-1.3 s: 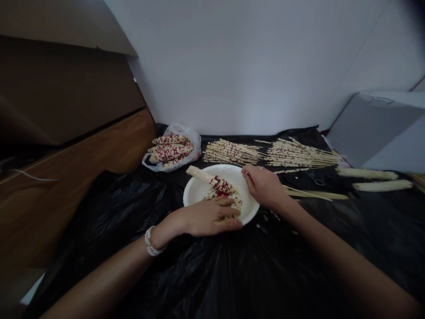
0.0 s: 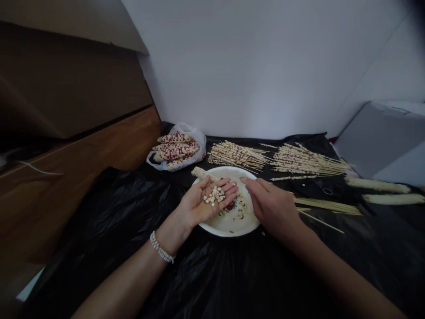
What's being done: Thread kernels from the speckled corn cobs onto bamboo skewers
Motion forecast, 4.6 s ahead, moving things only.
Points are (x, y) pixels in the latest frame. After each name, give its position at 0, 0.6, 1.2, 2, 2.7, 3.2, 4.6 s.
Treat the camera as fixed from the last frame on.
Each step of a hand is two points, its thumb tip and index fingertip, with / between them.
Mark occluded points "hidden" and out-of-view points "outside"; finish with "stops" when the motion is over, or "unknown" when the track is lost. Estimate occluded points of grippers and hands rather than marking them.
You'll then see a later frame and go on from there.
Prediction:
bamboo skewer: (292, 207) (246, 206) (286, 209) (297, 219) (296, 218) (300, 221) (293, 221)
left hand: (213, 179)/(229, 179) (214, 174)/(236, 188) (225, 191)/(230, 184) (225, 188)/(229, 181) (226, 191)/(230, 180) (226, 189)/(231, 179) (223, 185)/(228, 181)
right hand: (252, 191)/(241, 181) (219, 205)/(216, 199) (250, 191)/(245, 187) (253, 202)/(243, 190) (250, 203)/(243, 192) (250, 204)/(242, 192) (254, 201)/(247, 190)

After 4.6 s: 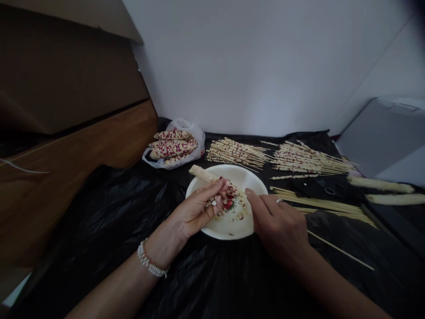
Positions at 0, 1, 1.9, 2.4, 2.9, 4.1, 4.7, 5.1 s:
bamboo skewer: (297, 226) (282, 222) (256, 200) (248, 204) (245, 196) (246, 194) (249, 195) (253, 195)
handful of corn kernels: (214, 203) (210, 199) (198, 194) (221, 210) (216, 200) (222, 212) (194, 190) (190, 189)
left hand: (222, 185)/(227, 182) (217, 186)/(221, 180) (208, 178)/(211, 172) (230, 192)/(233, 190) (203, 174)/(231, 178) (235, 200)/(236, 192) (198, 173)/(199, 163) (191, 170)/(193, 160)
right hand: (255, 203)/(248, 191) (252, 206)/(245, 192) (256, 203)/(250, 191) (252, 208)/(242, 200) (245, 204)/(241, 202) (247, 202)/(243, 200) (253, 200)/(246, 188) (253, 200)/(247, 189)

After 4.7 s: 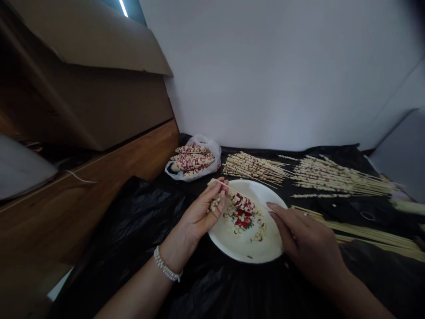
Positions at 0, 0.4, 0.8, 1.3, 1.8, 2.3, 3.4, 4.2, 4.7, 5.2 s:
bamboo skewer: (272, 214) (277, 214) (277, 214) (278, 213) (280, 213) (281, 215) (273, 224) (267, 218) (264, 223) (277, 202)
handful of corn kernels: (215, 204) (211, 203) (210, 202) (207, 199) (207, 202) (210, 203) (229, 217) (237, 223) (224, 212) (213, 202)
left hand: (219, 187)/(221, 178) (213, 184)/(214, 174) (212, 186)/(213, 174) (214, 185)/(214, 176) (216, 186)/(216, 178) (215, 186)/(217, 177) (237, 201)/(237, 196) (246, 207)/(249, 204) (262, 220)/(262, 216) (216, 184)/(221, 182)
right hand: (276, 220)/(269, 206) (277, 220)/(270, 207) (277, 220)/(270, 206) (283, 219)/(276, 204) (285, 218)/(277, 203) (284, 219)/(277, 205) (279, 228)/(266, 216) (281, 233)/(265, 222) (275, 233)/(262, 227) (287, 212)/(282, 206)

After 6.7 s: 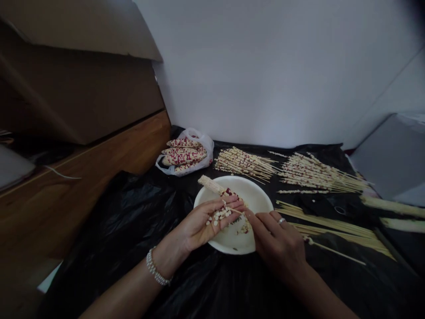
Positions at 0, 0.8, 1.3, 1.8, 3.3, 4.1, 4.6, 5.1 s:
bamboo skewer: (296, 235) (289, 217) (288, 209) hidden (325, 220) (328, 224) (331, 224) (333, 232)
handful of corn kernels: (220, 215) (217, 217) (215, 203) (223, 198) (227, 198) (228, 199) stops
left hand: (228, 206)/(236, 197) (229, 204)/(233, 199) (228, 189)/(233, 184) (237, 181)/(242, 175) (236, 179)/(240, 176) (240, 181)/(243, 179) (240, 182)/(243, 179) (243, 184)/(244, 181)
right hand: (255, 223)/(245, 212) (259, 210)/(249, 195) (266, 209)/(243, 193) unknown

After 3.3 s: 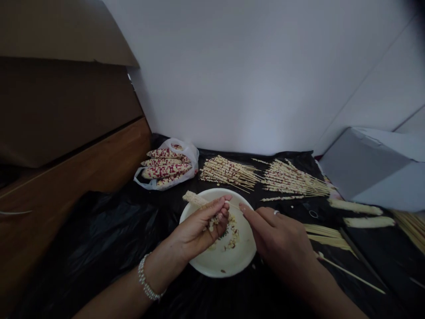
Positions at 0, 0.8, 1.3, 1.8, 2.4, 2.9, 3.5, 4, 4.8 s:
bamboo skewer: (305, 246) (308, 248) (310, 249) (312, 257) (305, 265) (304, 250) (303, 249) (306, 250) (311, 254)
handful of corn kernels: (214, 222) (216, 223) (217, 223) (218, 224) (222, 238) (219, 219) (222, 226) (216, 225) (216, 223)
left hand: (223, 201)/(227, 198) (227, 202)/(229, 200) (227, 203)/(230, 201) (230, 206)/(231, 202) (239, 216)/(238, 216) (212, 192)/(234, 196) (231, 209)/(231, 207) (227, 208)/(231, 200) (227, 204)/(228, 199)

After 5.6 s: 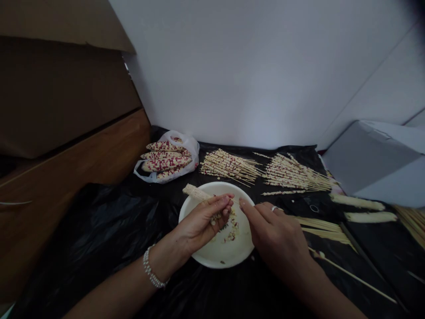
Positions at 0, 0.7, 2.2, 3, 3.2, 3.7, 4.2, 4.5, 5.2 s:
bamboo skewer: (311, 250) (295, 241) (272, 228) (273, 227) (274, 228) (279, 223) (304, 235) (308, 238) (310, 246)
handful of corn kernels: (216, 219) (217, 212) (223, 215) (226, 217) (222, 222) (218, 220) (214, 212) (215, 213) (217, 215)
left hand: (229, 200)/(231, 197) (212, 185)/(234, 190) (212, 187)/(239, 191) (216, 187)/(243, 191) (227, 197)/(240, 200) (233, 205)/(235, 201) (226, 198)/(229, 190) (226, 197)/(229, 192) (231, 200)/(233, 196)
right hand: (254, 214)/(241, 201) (249, 214)/(240, 197) (235, 218)/(232, 220) (236, 219)/(236, 223) (241, 212)/(240, 215) (245, 209)/(240, 193) (253, 209)/(244, 197) (252, 212)/(242, 199) (250, 213)/(240, 201)

